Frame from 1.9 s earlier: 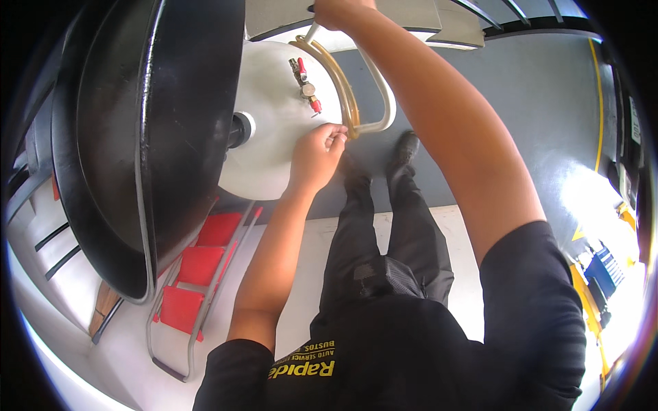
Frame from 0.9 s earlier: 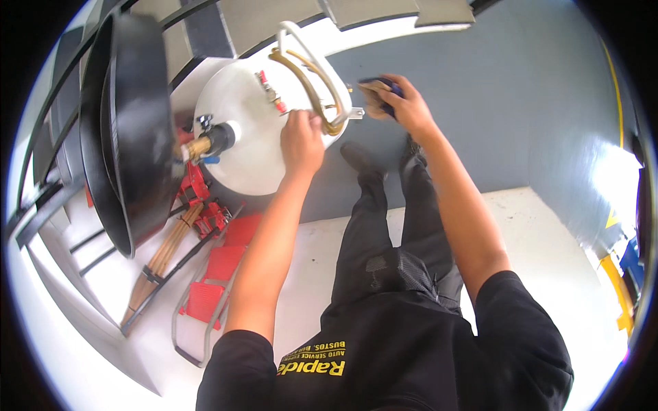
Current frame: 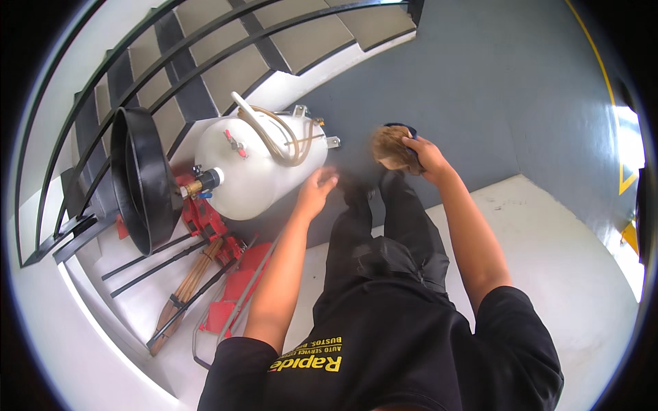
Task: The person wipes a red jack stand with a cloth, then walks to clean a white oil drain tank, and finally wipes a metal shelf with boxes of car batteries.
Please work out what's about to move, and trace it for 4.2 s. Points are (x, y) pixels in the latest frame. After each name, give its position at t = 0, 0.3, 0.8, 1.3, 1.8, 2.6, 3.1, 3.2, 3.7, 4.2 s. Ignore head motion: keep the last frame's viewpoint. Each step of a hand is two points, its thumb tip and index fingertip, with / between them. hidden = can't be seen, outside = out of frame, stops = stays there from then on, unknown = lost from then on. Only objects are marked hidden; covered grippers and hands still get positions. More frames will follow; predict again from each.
dark blue and tan round cloth: (396, 148) (443, 162) (496, 196) (524, 167) (553, 194) (554, 202) (608, 103) (599, 110) hidden hidden
left hand: (334, 179)/(333, 171) (309, 216)/(306, 210) (313, 251)/(314, 250) (314, 228)/(315, 225) (350, 181)/(350, 182) (406, 58)/(402, 65) outside outside outside unknown
right hand: (407, 137)/(400, 139) (459, 150)/(448, 151) (499, 180)/(489, 185) (530, 155)/(520, 156) (564, 180)/(554, 183) (565, 193)/(557, 196) (619, 119)/(612, 112) (609, 111)/(602, 110) unknown

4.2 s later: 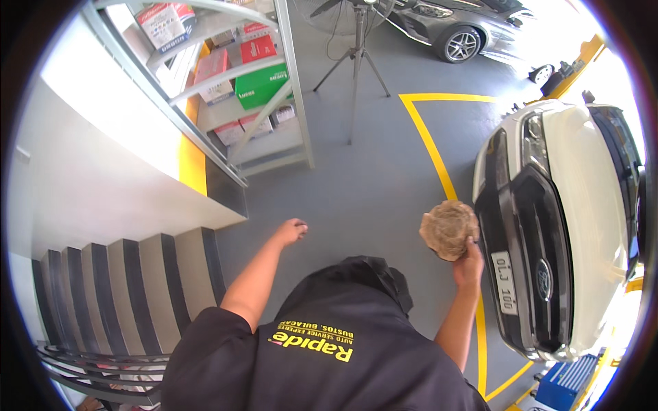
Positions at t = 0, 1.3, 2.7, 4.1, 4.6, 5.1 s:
dark blue and tan round cloth: (448, 229) outside (242, 21) (242, 21) (242, 21) (221, 28)
metal tripod pedestal fan: (360, 15) (360, 15) (382, 23) (434, 37) outside outside
left hand: (305, 228)/(304, 227) (286, 191)/(284, 197) (357, 50)/(358, 57) (317, 65)/(316, 71) (305, 86)/(303, 92) (309, 102)/(306, 107)
right hand: (470, 238)/(463, 229) outside (368, 42)/(367, 39) (414, 52)/(415, 49) (323, 10)/(318, 12) (227, 45)/(209, 48)

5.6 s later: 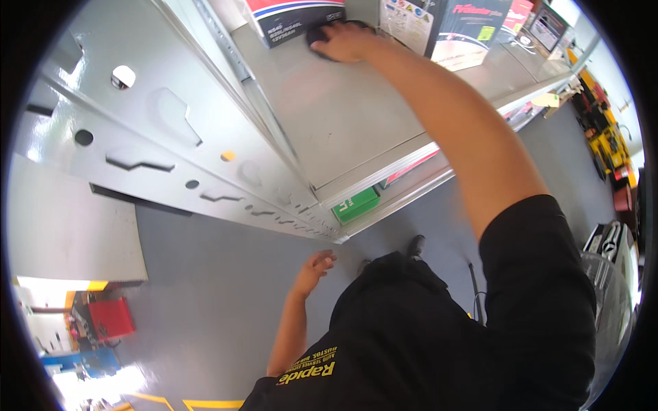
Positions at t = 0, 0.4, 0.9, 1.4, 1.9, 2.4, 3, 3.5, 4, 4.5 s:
dark blue and tan round cloth: (337, 38) (318, 122) (492, 88) (504, 87) (316, 157) (514, 82) (501, 71) (544, 80) (549, 68) (545, 44)
white charger with coiled cable: (525, 42) (525, 42) (525, 42) (525, 42) (525, 42) (525, 42) (525, 42) (521, 37) (508, 32) (519, 47)
left hand: (328, 259)/(330, 253) (366, 240)/(364, 235) (367, 248)/(362, 246) (360, 286)/(355, 283) (436, 261)/(428, 215) (433, 237)/(425, 219) (530, 133)/(523, 118) (530, 53)/(515, 33) (510, 43)/(505, 29) (521, 63)/(517, 46)
right hand: (308, 48)/(320, 28) (305, 149)/(283, 121) (485, 87)/(478, 68) (496, 87)/(491, 69) (302, 206)/(279, 173) (500, 78)/(496, 65) (490, 73)/(481, 56) (537, 76)/(535, 67) (550, 58)/(542, 60) (548, 37)/(540, 37)

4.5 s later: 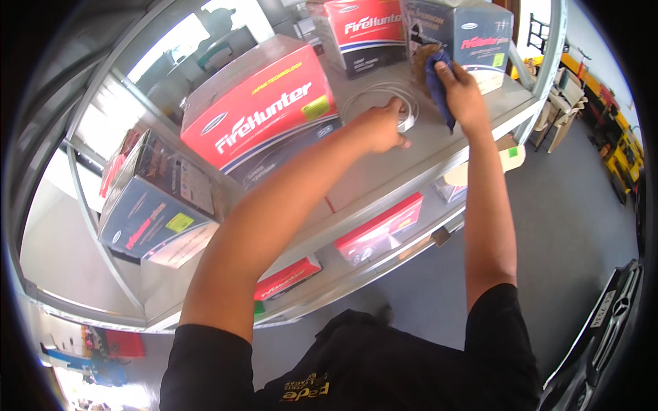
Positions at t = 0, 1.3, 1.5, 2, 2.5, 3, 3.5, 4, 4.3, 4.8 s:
dark blue and tan round cloth: (436, 80) (406, 140) (448, 104) (305, 200) (351, 165) (295, 205) (399, 162) (511, 104) (510, 96) (514, 99)
white charger with coiled cable: (396, 109) (170, 297) (165, 308) (141, 292) (131, 304) (131, 309) (175, 272) (354, 63) (382, 99) (388, 108)
left hand: (399, 139)/(397, 108) (168, 324)/(157, 281) (161, 334)/(151, 297) (140, 322)/(144, 311) (128, 331)/(128, 321) (128, 336)/(116, 305) (164, 304)/(161, 264) (354, 81)/(336, 59) (377, 114)/(366, 90) (436, 24)/(409, 2)
right hand: (438, 63)/(437, 69) (392, 145)/(382, 130) (436, 101)/(437, 96) (285, 226)/(283, 203) (335, 180)/(336, 156) (282, 231)/(278, 215) (385, 184)/(376, 161) (507, 98)/(500, 90) (508, 92)/(505, 85) (509, 89)/(505, 82)

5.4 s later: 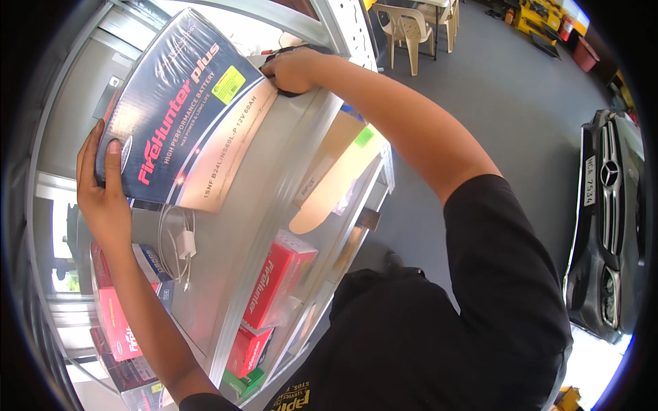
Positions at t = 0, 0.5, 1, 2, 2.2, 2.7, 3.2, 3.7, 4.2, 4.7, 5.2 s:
dark blue and tan round cloth: (293, 68) (244, 73) (282, 85) (191, 92) (185, 219) (191, 63) (180, 27) (173, 45) (124, 126) (116, 116) (106, 172)
left hand: (110, 138)/(99, 121) (105, 158)/(89, 140) (103, 171)/(84, 162) (197, 318)/(205, 318) (208, 352)/(213, 351) (238, 395)/(237, 388) (231, 368)/(230, 362) (101, 220)/(98, 204) (68, 157)/(69, 149) (112, 109)/(115, 115) (81, 178)/(97, 156)
right hand: (272, 81)/(262, 76) (236, 92)/(230, 87) (279, 105)/(274, 100) (170, 99)/(175, 82) (191, 235)/(174, 231) (165, 49)/(182, 33) (146, 26)/(168, 7) (126, 74)/(156, 64) (82, 140)/(85, 142) (107, 82)/(109, 87) (109, 87)/(108, 90)

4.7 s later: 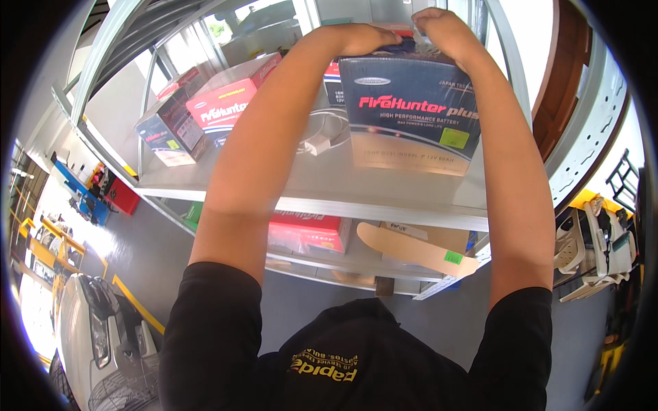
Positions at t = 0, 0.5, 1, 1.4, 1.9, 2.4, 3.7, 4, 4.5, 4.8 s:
dark blue and tan round cloth: (396, 44) (353, 58) (376, 144) (350, 9) (420, 38) (370, 32) (352, 37) (350, 71) (383, 41) outside
left hand: (401, 41)/(395, 41) (342, 40)/(360, 42) (373, 157)/(373, 137) (361, 29)/(355, 24) (439, 35)/(437, 37) (373, 24)/(365, 26) (356, 40)/(358, 24) (359, 84)/(371, 74) (401, 59)/(412, 48) outside
right hand: (417, 23)/(413, 24) (414, 26)/(410, 23) (439, 30)/(440, 28) (443, 37)/(448, 36) (432, 38)/(438, 38) (437, 42)/(443, 39) (441, 39)/(448, 37) (442, 38)/(445, 37) (428, 39)/(437, 38) (429, 33)/(434, 33)

